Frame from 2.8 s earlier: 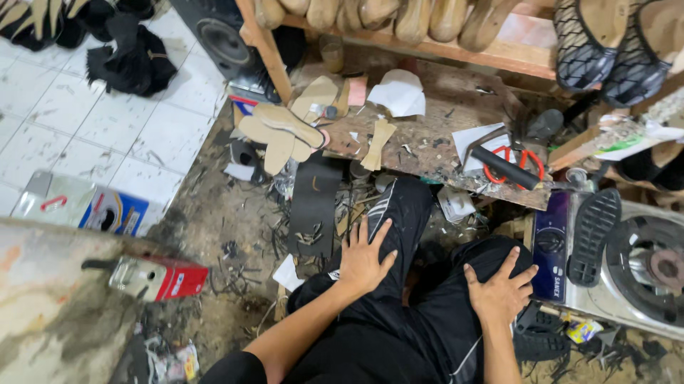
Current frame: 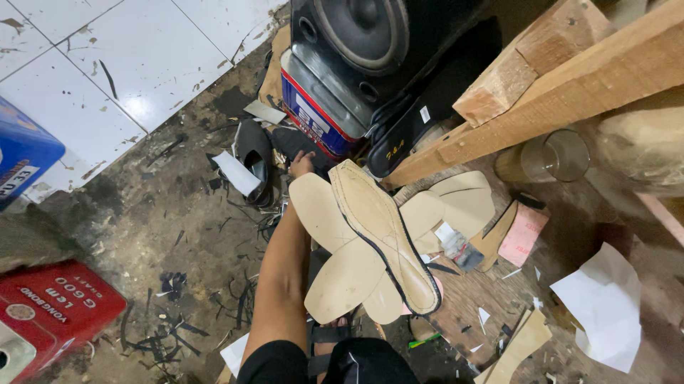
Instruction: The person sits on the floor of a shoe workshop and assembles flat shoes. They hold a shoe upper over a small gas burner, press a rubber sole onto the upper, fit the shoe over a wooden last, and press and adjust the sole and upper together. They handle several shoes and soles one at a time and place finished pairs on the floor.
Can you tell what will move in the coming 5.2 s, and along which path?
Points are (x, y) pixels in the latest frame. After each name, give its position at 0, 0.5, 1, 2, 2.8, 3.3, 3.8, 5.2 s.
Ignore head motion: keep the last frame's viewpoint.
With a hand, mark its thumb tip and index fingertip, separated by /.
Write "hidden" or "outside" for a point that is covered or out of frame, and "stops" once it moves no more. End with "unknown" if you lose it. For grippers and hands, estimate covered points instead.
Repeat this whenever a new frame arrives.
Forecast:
black rubber sole: (293, 145) (281, 155) outside outside outside outside outside outside
left hand: (317, 142)/(297, 137) (289, 171)/(286, 156) outside outside outside outside outside outside

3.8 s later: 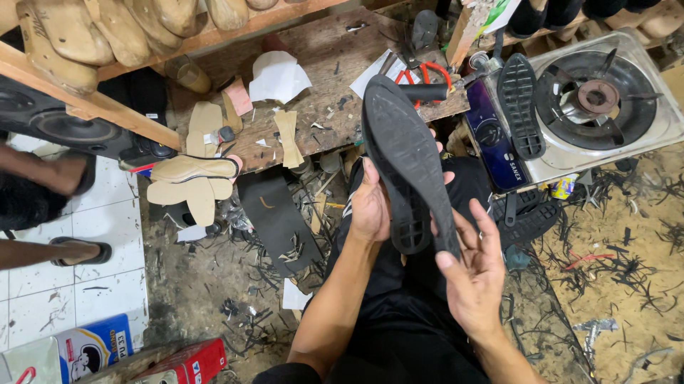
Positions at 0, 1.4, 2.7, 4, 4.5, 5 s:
black rubber sole: (409, 165) (407, 178) (413, 183) (406, 174) (402, 172) (407, 177)
left hand: (362, 159)/(412, 128) (370, 170)/(413, 133) (378, 168)/(417, 140) (372, 166)/(411, 130) (367, 167)/(409, 130) (373, 164)/(409, 141)
right hand: (437, 253)/(473, 202) (403, 260)/(440, 215) (403, 256)/(448, 208) (402, 261)/(459, 211) (400, 268)/(459, 209) (426, 261)/(433, 221)

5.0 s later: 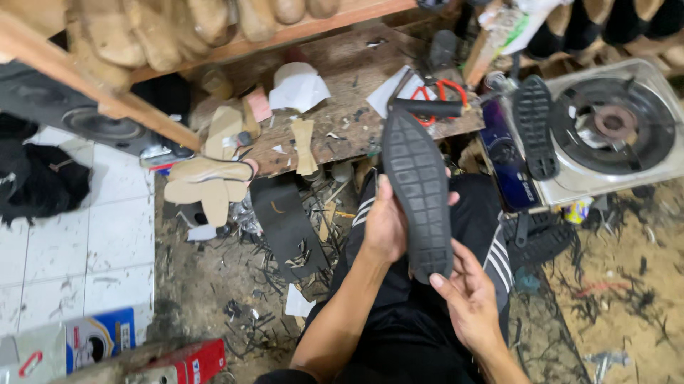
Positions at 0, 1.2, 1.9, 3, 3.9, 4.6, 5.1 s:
black rubber sole: (418, 192) (245, 136) stops
left hand: (386, 177)/(423, 157) (231, 129)/(197, 124) (394, 217)/(354, 186) (430, 171)/(433, 123) (485, 227)/(484, 171) (396, 177)/(438, 267) (443, 241)/(449, 297)
right hand: (433, 277)/(443, 237) (473, 242)/(505, 220) (453, 212)/(503, 184) (455, 244)/(444, 204) (494, 247)/(568, 199) (571, 231)/(583, 194) (452, 238)/(445, 275)

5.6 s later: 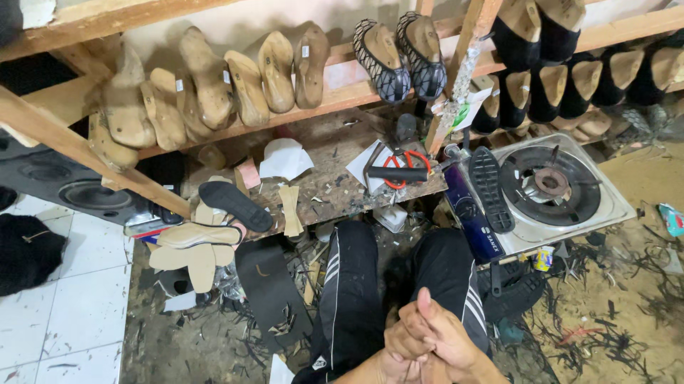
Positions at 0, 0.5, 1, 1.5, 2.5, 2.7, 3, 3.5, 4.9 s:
thin metal tool: hidden hidden hidden hidden (292, 296) (283, 296) (305, 270) (365, 296) (377, 287)
left hand: (419, 297)/(409, 338) (403, 315)/(401, 373) (409, 327)/(420, 371) (319, 293)/(321, 297) (290, 277)/(298, 268) (276, 279)/(287, 265) (298, 253)/(304, 246) (362, 272)/(357, 274) (365, 263)/(362, 269)
right hand: (428, 288)/(428, 336) (412, 317)/(422, 277) (413, 327)/(422, 293) (480, 297)/(496, 291) (446, 279)/(453, 272) (437, 278)/(444, 272) (441, 276)/(449, 269) (461, 280)/(466, 276) (356, 74)/(386, 28)

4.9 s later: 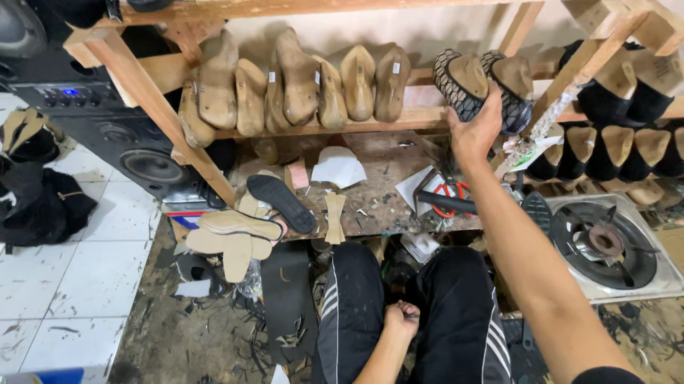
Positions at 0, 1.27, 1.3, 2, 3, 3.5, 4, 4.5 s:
lattice-patterned flat shoe: (461, 90) (433, 361) (431, 361) (415, 366) (415, 375) (435, 355) (416, 287) (370, 228)
wooden shoe last: (469, 75) (406, 337) (405, 338) hidden hidden hidden outside outside
thin metal tool: (410, 316) (398, 306) (399, 307) hidden hidden hidden hidden hidden
left hand: (400, 288)/(398, 294) (392, 291)/(405, 292) (392, 290)/(406, 291) (401, 281)/(405, 283) (396, 288)/(402, 290) (411, 266)/(433, 281) (371, 277)/(434, 277) (341, 278)/(336, 260)
right hand: (445, 101)/(490, 63) (408, 298)/(418, 287) (404, 300)/(416, 287) (394, 284)/(389, 293) (402, 286)/(403, 298) (441, 338)/(429, 354) (476, 305)/(449, 273) (421, 352)/(423, 321)

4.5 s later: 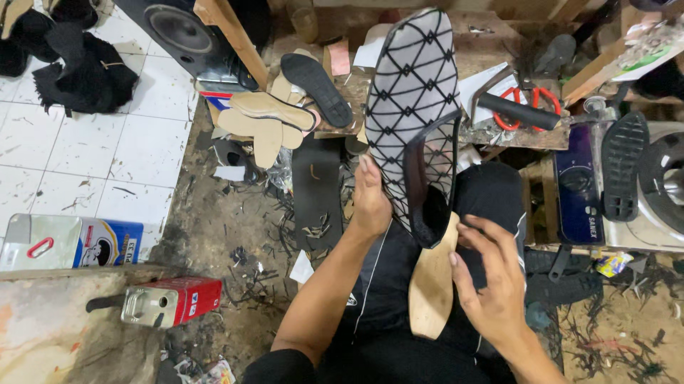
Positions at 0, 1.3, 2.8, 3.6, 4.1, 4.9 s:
lattice-patterned flat shoe: (415, 128) (415, 147) (424, 135) (492, 201) (510, 215) (533, 235)
left hand: (374, 177)/(371, 157) (373, 166)/(395, 148) (416, 184)/(421, 151) (455, 239)/(452, 221) (459, 240)/(454, 218) (464, 245)/(462, 222)
right hand: (447, 260)/(457, 231) (433, 229)/(479, 190) (412, 246)/(431, 226) (462, 215)/(482, 195) (479, 215)/(505, 200) (514, 216)/(546, 202)

